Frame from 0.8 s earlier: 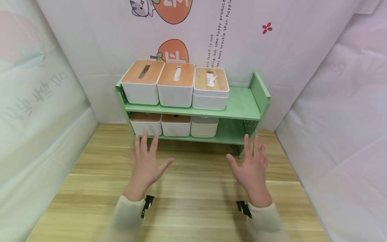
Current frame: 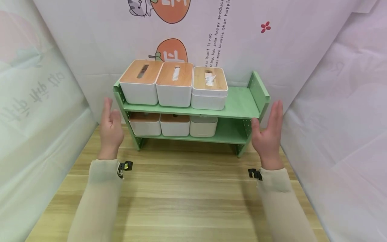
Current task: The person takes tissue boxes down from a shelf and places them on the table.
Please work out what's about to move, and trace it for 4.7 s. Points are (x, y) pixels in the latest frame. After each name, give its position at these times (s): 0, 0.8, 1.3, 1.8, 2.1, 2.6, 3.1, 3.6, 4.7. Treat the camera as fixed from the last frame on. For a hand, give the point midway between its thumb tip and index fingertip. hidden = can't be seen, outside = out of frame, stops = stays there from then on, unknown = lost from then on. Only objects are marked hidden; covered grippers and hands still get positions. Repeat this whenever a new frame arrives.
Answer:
left hand: (115, 102) (119, 102) (119, 102) (119, 101) (118, 98) (118, 86) (121, 86) stops
right hand: (269, 111) (271, 103) (269, 103) (270, 103) (270, 103) (270, 100) (269, 100) (257, 98) (211, 94)

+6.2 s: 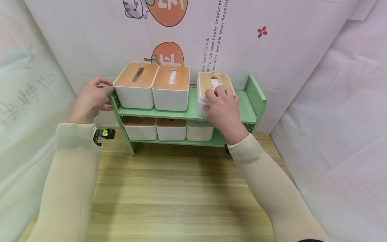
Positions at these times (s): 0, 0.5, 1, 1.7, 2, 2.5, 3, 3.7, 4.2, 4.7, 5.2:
white tissue box with pale bamboo lid: (216, 93) (223, 95) (228, 96) (234, 96) (234, 98) (235, 99) (234, 101) (233, 105) stops
right hand: (210, 100) (219, 102) (221, 104) (229, 105) (229, 107) (230, 108) (230, 110) (231, 115) (232, 115) (260, 107) (255, 110)

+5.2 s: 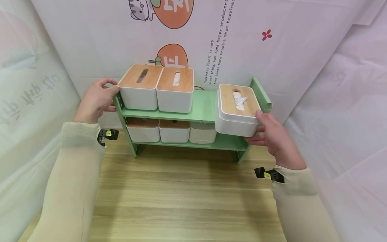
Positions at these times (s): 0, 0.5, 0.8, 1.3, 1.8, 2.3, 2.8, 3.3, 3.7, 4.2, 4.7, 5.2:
white tissue box with pale bamboo lid: (238, 110) (240, 111) (240, 111) (241, 112) (241, 115) (242, 120) (241, 133) (239, 145) (232, 158) (227, 170) (224, 176) (215, 181)
right hand: (259, 113) (264, 111) (263, 112) (263, 114) (262, 119) (264, 125) (264, 140) (263, 153) (256, 163) (247, 174) (243, 179) (233, 185)

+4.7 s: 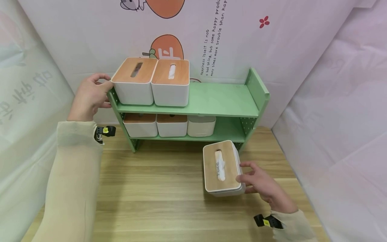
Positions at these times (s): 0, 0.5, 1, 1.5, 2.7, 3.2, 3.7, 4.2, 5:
white tissue box with pale bamboo lid: (223, 168) (215, 173) (204, 176) (202, 178) (203, 178) (211, 180) (214, 179) (225, 176) (248, 172)
right hand: (242, 171) (232, 176) (221, 178) (220, 177) (207, 199) (210, 199) (206, 193) (218, 188) (241, 182)

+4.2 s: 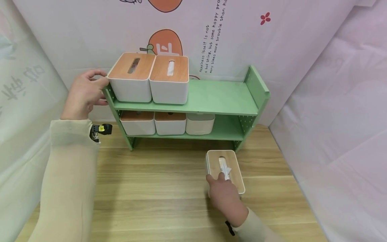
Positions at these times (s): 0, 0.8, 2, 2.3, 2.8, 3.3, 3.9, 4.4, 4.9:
white tissue box with pale bamboo lid: (224, 174) (249, 170) (278, 168) (281, 168) (285, 168) stops
right hand: (217, 186) (239, 180) (270, 173) (274, 173) (278, 173) (280, 174) (267, 162) (232, 129) (201, 105)

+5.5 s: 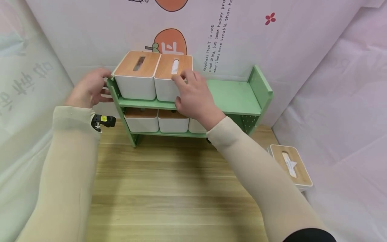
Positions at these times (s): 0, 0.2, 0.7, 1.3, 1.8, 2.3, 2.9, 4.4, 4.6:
white tissue box with orange wooden lid: (174, 77) (174, 77) (180, 79) (186, 80) (200, 81) (219, 83) (234, 85) (243, 91) (242, 93)
right hand: (180, 88) (176, 87) (179, 87) (186, 87) (200, 88) (220, 90) (236, 92) (246, 103) (245, 106)

